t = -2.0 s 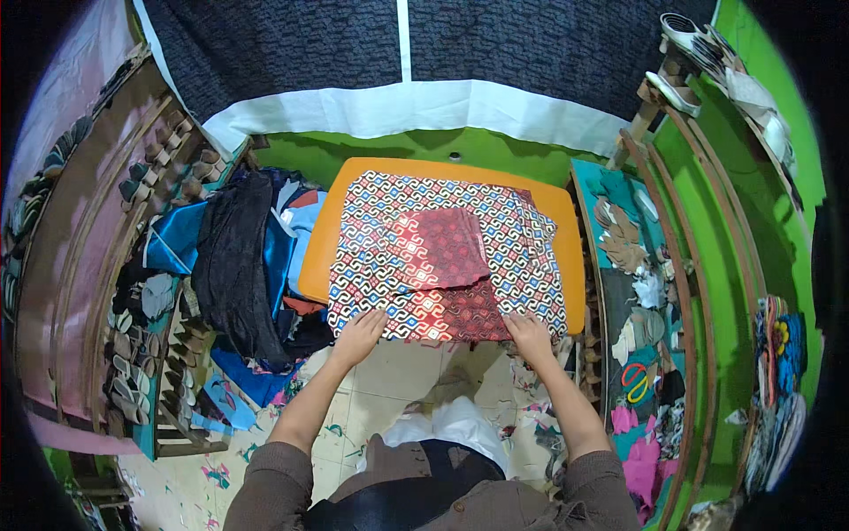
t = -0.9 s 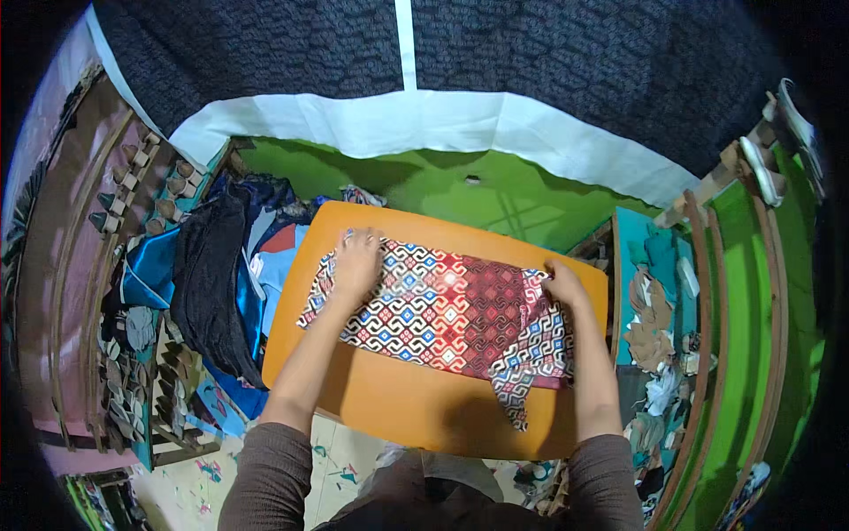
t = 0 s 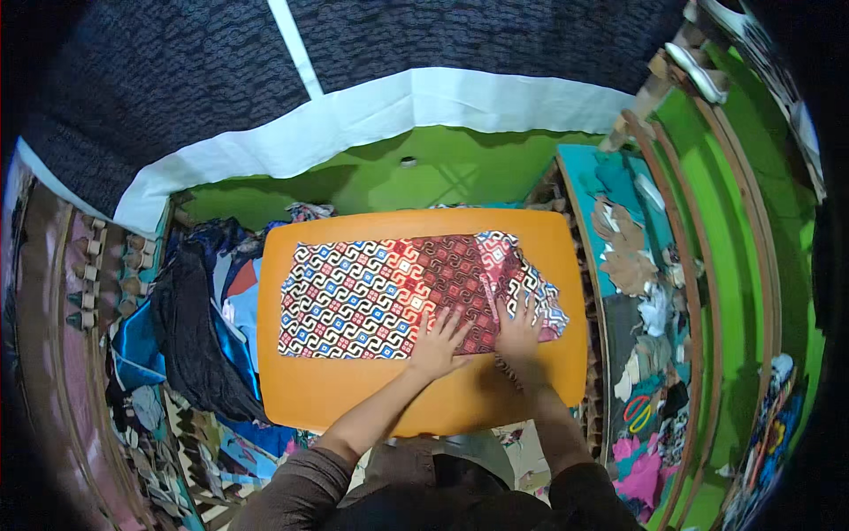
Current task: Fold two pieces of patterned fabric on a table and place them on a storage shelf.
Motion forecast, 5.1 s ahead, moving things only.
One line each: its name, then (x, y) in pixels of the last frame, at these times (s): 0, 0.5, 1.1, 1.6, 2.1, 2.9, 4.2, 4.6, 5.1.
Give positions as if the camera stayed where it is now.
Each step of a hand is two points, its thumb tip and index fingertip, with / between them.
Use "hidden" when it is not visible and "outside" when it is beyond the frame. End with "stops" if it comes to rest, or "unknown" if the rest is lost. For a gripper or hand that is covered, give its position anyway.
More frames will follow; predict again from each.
red, white and blue patterned fabric: (418, 296) (434, 295) (438, 296) (441, 294) (442, 300) (410, 312) (414, 317) (402, 321) (399, 321)
left hand: (472, 358)/(473, 320) (501, 352)/(501, 323) (498, 356)/(500, 334) (512, 347)/(515, 322) (475, 340)/(476, 318) (481, 378)/(486, 349) (434, 370)/(434, 350) (397, 370)/(403, 350) (392, 363)/(360, 342)
right hand: (508, 323)/(509, 297) (540, 315)/(541, 293) (515, 327)/(505, 309) (544, 303)/(554, 278) (519, 306)/(540, 287) (491, 292)/(475, 290) (484, 296)/(478, 289) (469, 306)/(463, 296) (457, 300)/(457, 278)

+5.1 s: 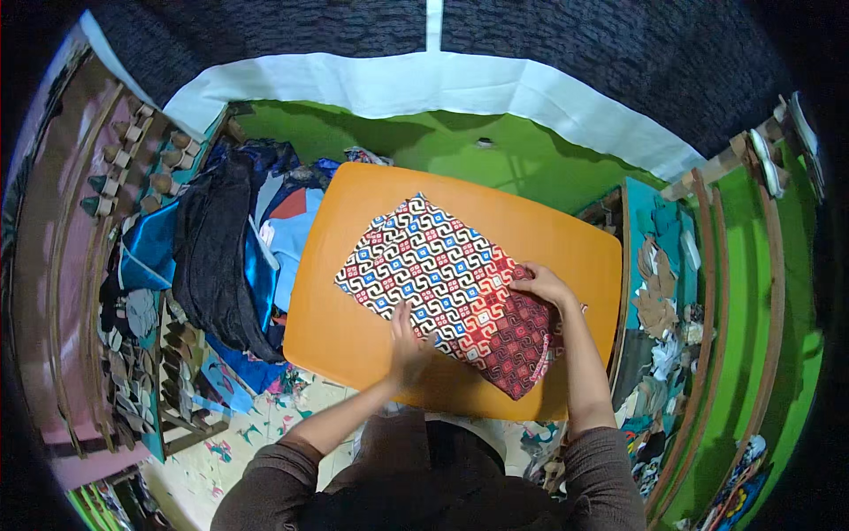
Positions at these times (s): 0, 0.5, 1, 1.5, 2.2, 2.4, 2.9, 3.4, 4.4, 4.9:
red, white and blue patterned fabric: (451, 292) (439, 289) (460, 294) (490, 309) (457, 306) (460, 310) (463, 311) (459, 315) (449, 311) (448, 309)
left hand: (433, 332)/(408, 302) (460, 334)/(459, 329) (432, 331)/(417, 331) (433, 352)/(417, 344) (424, 308)/(409, 304) (425, 319)/(419, 310) (430, 334)/(428, 320) (419, 348)/(414, 336) (506, 355)/(512, 344) (515, 356)/(525, 343)
right hand: (511, 287)/(513, 266) (489, 294)/(482, 270) (513, 272)/(504, 257) (557, 284)/(553, 272) (518, 284)/(526, 274) (510, 298)/(529, 286) (514, 308)/(514, 300) (519, 317)/(532, 307) (507, 334)/(503, 319) (528, 320)/(520, 308)

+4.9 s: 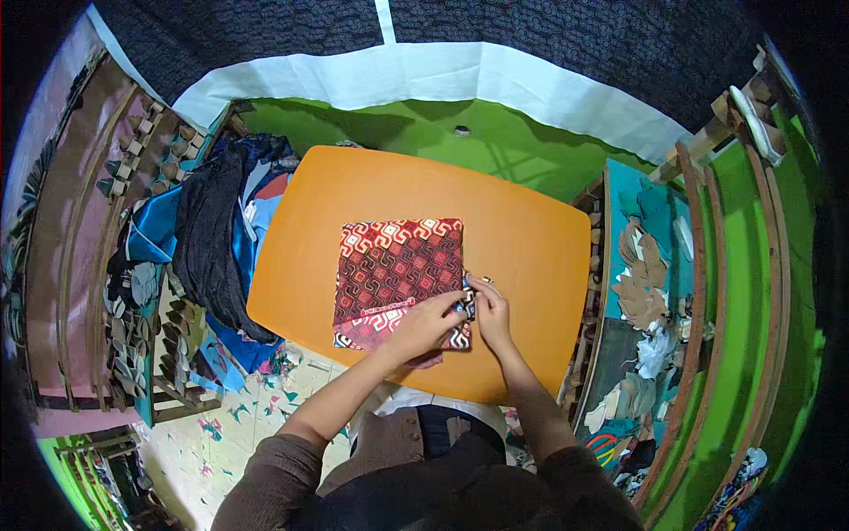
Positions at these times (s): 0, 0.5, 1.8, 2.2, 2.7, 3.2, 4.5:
left hand: (456, 327)/(466, 313) (389, 258)/(384, 231) (410, 312)/(421, 288) (396, 326)/(396, 297) (396, 338)/(390, 310) (411, 355)/(413, 313) (398, 358)/(409, 325)
right hand: (478, 294)/(472, 281) (413, 264)/(424, 234) (448, 295)/(462, 276) (419, 314)/(426, 289) (463, 323)/(475, 298) (449, 354)/(453, 333) (432, 338)/(425, 332)

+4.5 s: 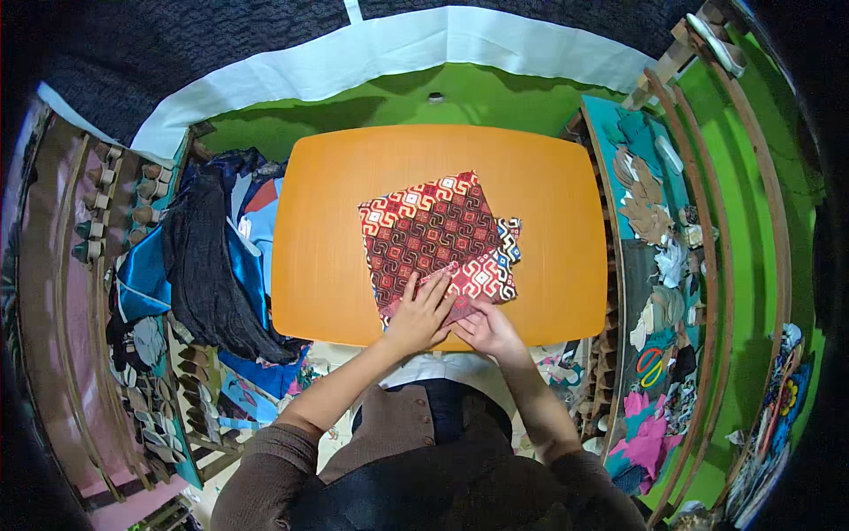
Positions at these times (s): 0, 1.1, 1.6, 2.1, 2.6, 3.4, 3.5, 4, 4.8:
red, white and blue patterned fabric: (435, 250) (431, 255) (436, 256) (428, 256) (421, 249) (673, 337) (733, 374) (794, 395) (788, 399)
left hand: (452, 328)/(455, 291) (398, 283)/(386, 265) (393, 277)/(376, 256) (390, 268)/(381, 269) (380, 263)/(379, 251) (635, 306)/(644, 289) (715, 328)/(725, 306) unknown
right hand: (478, 299)/(468, 296) (482, 252)/(475, 247) (493, 252)/(508, 228) (468, 253)/(466, 251) (442, 256)/(444, 244) (677, 377)/(689, 356) (738, 402)/(746, 381) unknown

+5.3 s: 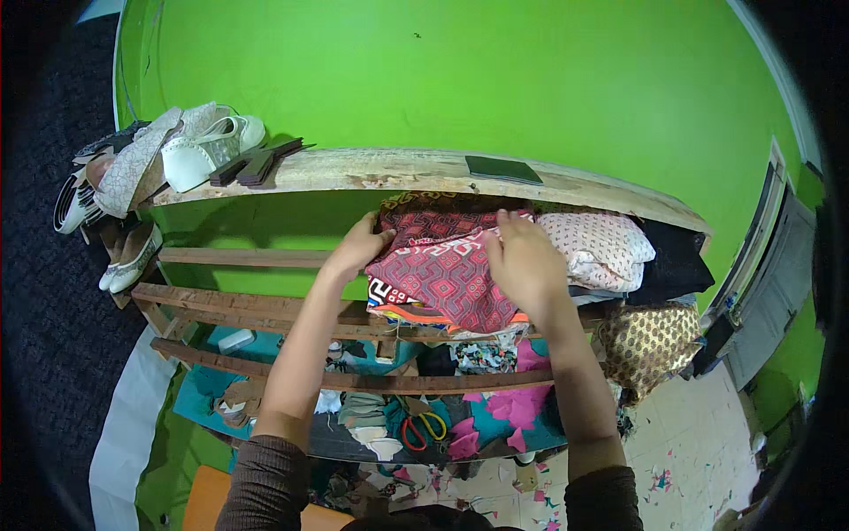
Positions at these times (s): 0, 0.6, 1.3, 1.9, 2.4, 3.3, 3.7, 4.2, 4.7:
red, white and blue patterned fabric: (448, 260) (459, 259) (463, 271) stops
left hand: (396, 230)/(388, 215) (456, 271)/(456, 241) (425, 418)/(415, 388) outside unknown
right hand: (494, 236)/(507, 212) (476, 263)/(490, 239) (445, 416)/(448, 383) outside unknown

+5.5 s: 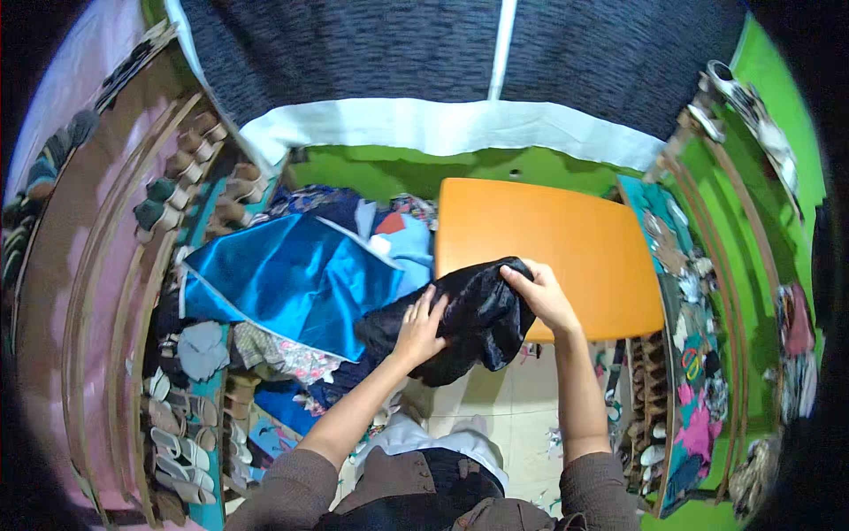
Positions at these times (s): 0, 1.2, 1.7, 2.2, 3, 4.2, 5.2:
black satin fabric: (464, 319) (565, 336) (565, 371) (596, 358) (599, 320) (543, 269) (545, 270)
left hand: (443, 335)/(444, 299) (546, 309)/(544, 273) (547, 345)/(540, 304) (518, 289)/(535, 263) (516, 286)/(518, 258) (455, 182)/(452, 177) (525, 287)/(523, 261)
right hand: (506, 271)/(499, 278) (639, 302)/(649, 277) (637, 355)/(662, 325) (705, 314)/(703, 301) (690, 287)/(688, 284) (609, 196)/(610, 203) (588, 298)/(590, 282)

